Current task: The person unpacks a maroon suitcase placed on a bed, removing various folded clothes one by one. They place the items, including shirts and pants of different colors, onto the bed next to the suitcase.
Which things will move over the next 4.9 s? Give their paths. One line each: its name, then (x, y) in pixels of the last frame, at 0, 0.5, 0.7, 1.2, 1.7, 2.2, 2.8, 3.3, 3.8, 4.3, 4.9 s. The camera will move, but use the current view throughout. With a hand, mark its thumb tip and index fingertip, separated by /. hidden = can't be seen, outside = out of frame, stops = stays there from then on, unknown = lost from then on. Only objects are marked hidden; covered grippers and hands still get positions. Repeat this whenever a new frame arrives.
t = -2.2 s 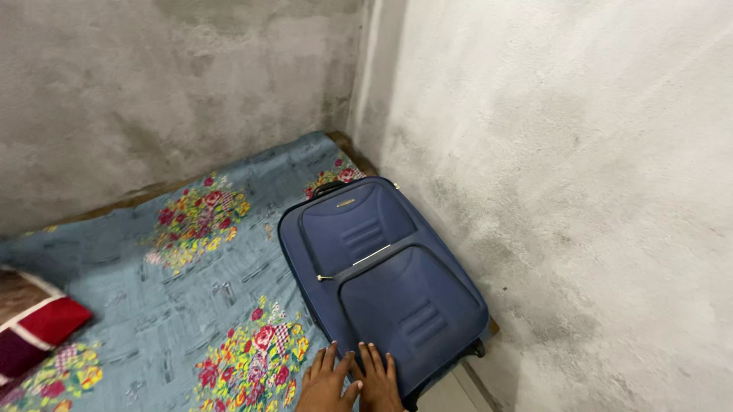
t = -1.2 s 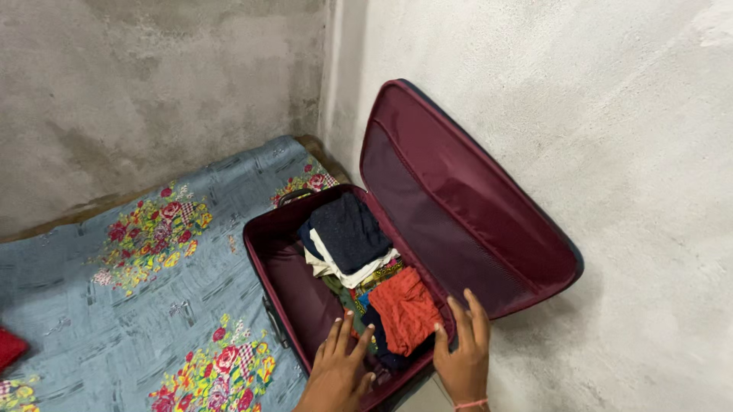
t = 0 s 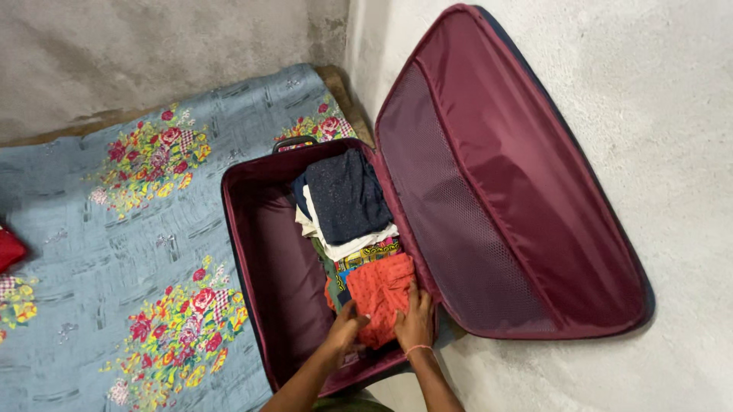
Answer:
orange dotted folded shirt: (381, 295) (384, 302) (380, 299) (335, 319) (246, 352) (167, 384) (127, 371) (113, 371) (114, 359) (153, 342) (162, 355)
left hand: (368, 316)/(353, 302) (363, 309)/(358, 304) (355, 306)/(354, 318) (309, 330)/(309, 349) (208, 377)/(222, 383) outside/(152, 411) outside/(98, 405) outside/(53, 405) (32, 409)/(40, 387) (53, 398)/(65, 372) (128, 388)/(139, 371)
right hand: (399, 313)/(413, 280) (400, 307)/(419, 275) (396, 309)/(415, 275) (337, 350)/(350, 311) (219, 410)/(222, 370) outside outside/(19, 390) outside/(7, 399) outside/(9, 396) (99, 374)/(104, 363) (146, 390)/(151, 371)

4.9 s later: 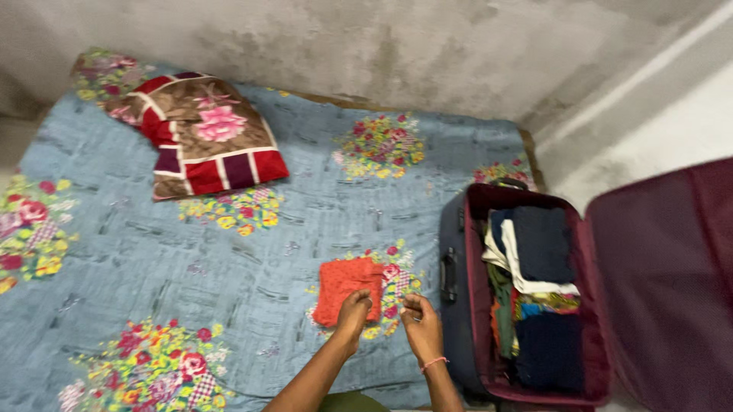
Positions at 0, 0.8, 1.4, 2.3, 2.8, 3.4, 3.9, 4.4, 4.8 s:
plain navy folded garment: (550, 349) (550, 349) (550, 349) (547, 346) (552, 345) (556, 339) (539, 302) (479, 269) (404, 262)
left hand: (369, 301)/(371, 292) (456, 320)/(453, 308) (497, 336)/(496, 324) (552, 364)/(534, 338) (566, 366)/(537, 331) (570, 359)/(549, 339) (550, 331)/(539, 315) (474, 289)/(473, 277) (390, 283)/(391, 272)
right hand: (403, 310)/(407, 298) (489, 328)/(490, 317) (525, 347)/(528, 338) (570, 365)/(603, 370) (588, 365)/(601, 363) (590, 359)/(606, 361) (571, 326)/(587, 323) (505, 291)/(519, 282) (429, 283)/(437, 274)

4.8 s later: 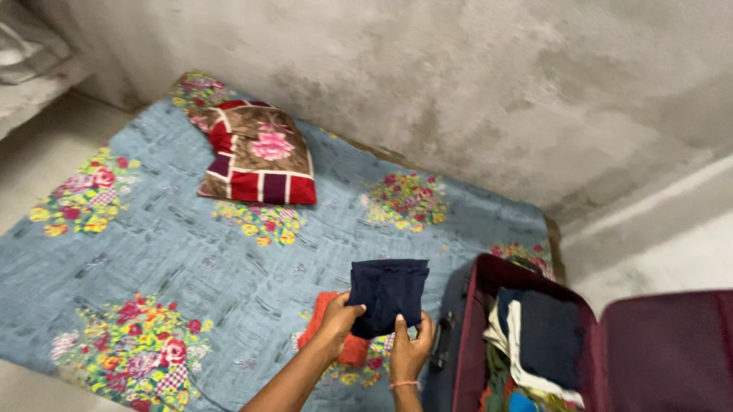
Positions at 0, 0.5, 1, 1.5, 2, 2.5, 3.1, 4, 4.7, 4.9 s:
plain navy folded garment: (387, 295) (312, 272) (263, 247) (225, 267) stops
left hand: (364, 307)/(369, 297) (274, 282)/(277, 274) (213, 248)/(217, 240) (236, 266)/(210, 263) (264, 276)/(240, 262) (333, 308)/(311, 281) (421, 347)/(399, 308) outside/(503, 377) outside/(531, 400) outside/(520, 400)
right hand: (400, 316)/(411, 310) (319, 281)/(328, 271) (260, 251)/(270, 233) (272, 266)/(282, 240) (291, 292)/(305, 268) (355, 326)/(374, 305) (438, 365)/(460, 350) outside outside outside

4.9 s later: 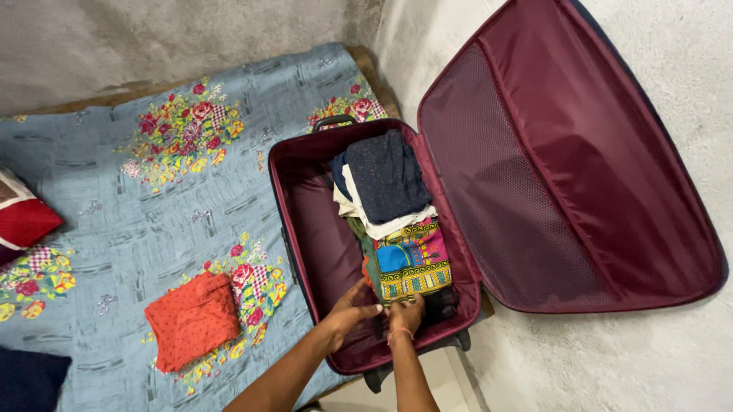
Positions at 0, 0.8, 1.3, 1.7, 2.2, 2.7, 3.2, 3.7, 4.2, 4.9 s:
multicolored patterned folded garment: (412, 263) (413, 258) (414, 257) (408, 268) (383, 286) (292, 281) (123, 343) (63, 347) (105, 372) (105, 372)
left hand: (379, 310)/(363, 280) (411, 285)/(390, 264) (403, 278)/(400, 276) (391, 277)/(400, 282) (349, 286)/(363, 286) (238, 301)/(254, 291) (21, 391)/(49, 369) outside (82, 400)/(90, 389) (202, 349)/(202, 334)
right hand: (392, 298)/(415, 290) (408, 292)/(425, 291) (407, 288)/(413, 283) (403, 290)/(410, 281) (419, 302)/(408, 282) (328, 294)/(315, 274) (155, 364)/(116, 344) (79, 365)/(87, 331) (151, 365)/(150, 350) (228, 341)/(235, 307)

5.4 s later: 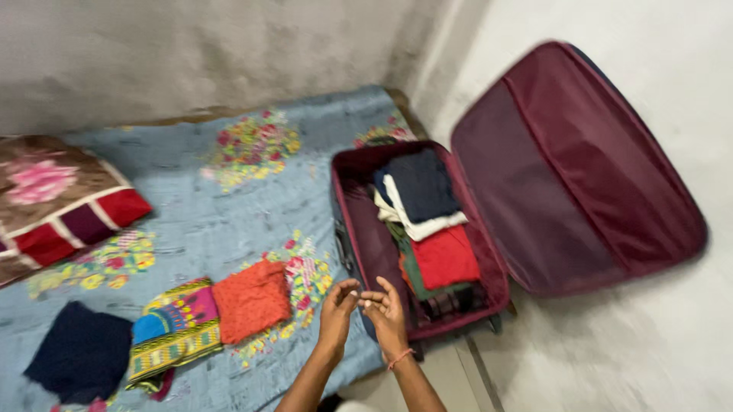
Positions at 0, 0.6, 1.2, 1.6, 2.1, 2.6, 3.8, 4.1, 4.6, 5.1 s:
dark plaid folded shirt: (450, 302) (450, 302) (445, 299) (438, 308) (446, 288) (374, 266) (143, 351) stops
left hand: (353, 294)/(355, 282) (400, 290)/(400, 281) (453, 298)/(439, 283) (447, 313)/(433, 287) (453, 282)/(439, 267) (367, 259)/(348, 256) (211, 301)/(190, 293) (315, 268)/(304, 252) (416, 252)/(409, 243) (440, 269)/(427, 265)
right hand: (366, 303)/(378, 279) (429, 283)/(432, 264) (469, 294)/(462, 276) (475, 302)/(464, 285) (468, 260)/(465, 251) (415, 249)/(405, 229) (272, 289)/(261, 258) (327, 271)/(322, 243) (428, 253)/(429, 234) (458, 259)/(468, 235)

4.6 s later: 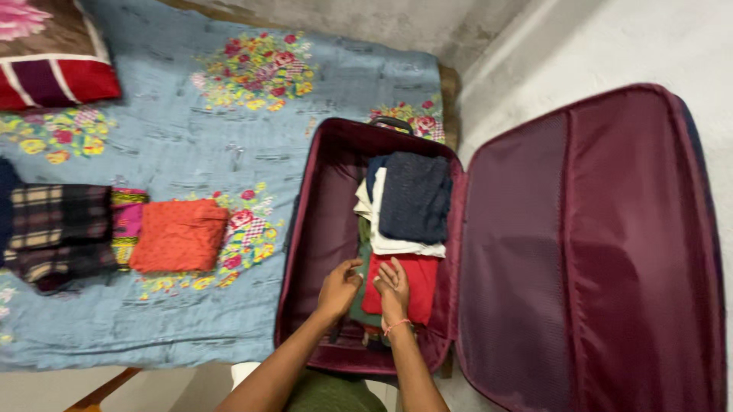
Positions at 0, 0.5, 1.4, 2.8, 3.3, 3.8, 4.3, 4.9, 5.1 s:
plain red folded garment: (408, 286) (403, 283) (401, 284) (214, 232) (93, 222) stops
green folded garment: (362, 292) (362, 292) (362, 292) (362, 292) (362, 292) (362, 292) (362, 292) (391, 296) (390, 293)
left hand: (359, 278)/(360, 263) (389, 300)/(379, 288) (398, 296)/(393, 296) (124, 237)/(129, 218) (56, 271)/(75, 267) (235, 246)/(242, 237) (360, 277)/(356, 269) (368, 299)/(354, 289) (368, 299)/(351, 290)
right hand: (378, 281)/(393, 259) (412, 300)/(438, 280) (411, 287)/(416, 291) (175, 238)/(190, 214) (136, 266)/(147, 224) (249, 268)/(263, 236) (376, 296)/(387, 278) (403, 311)/(427, 290) (399, 303)/(406, 295)

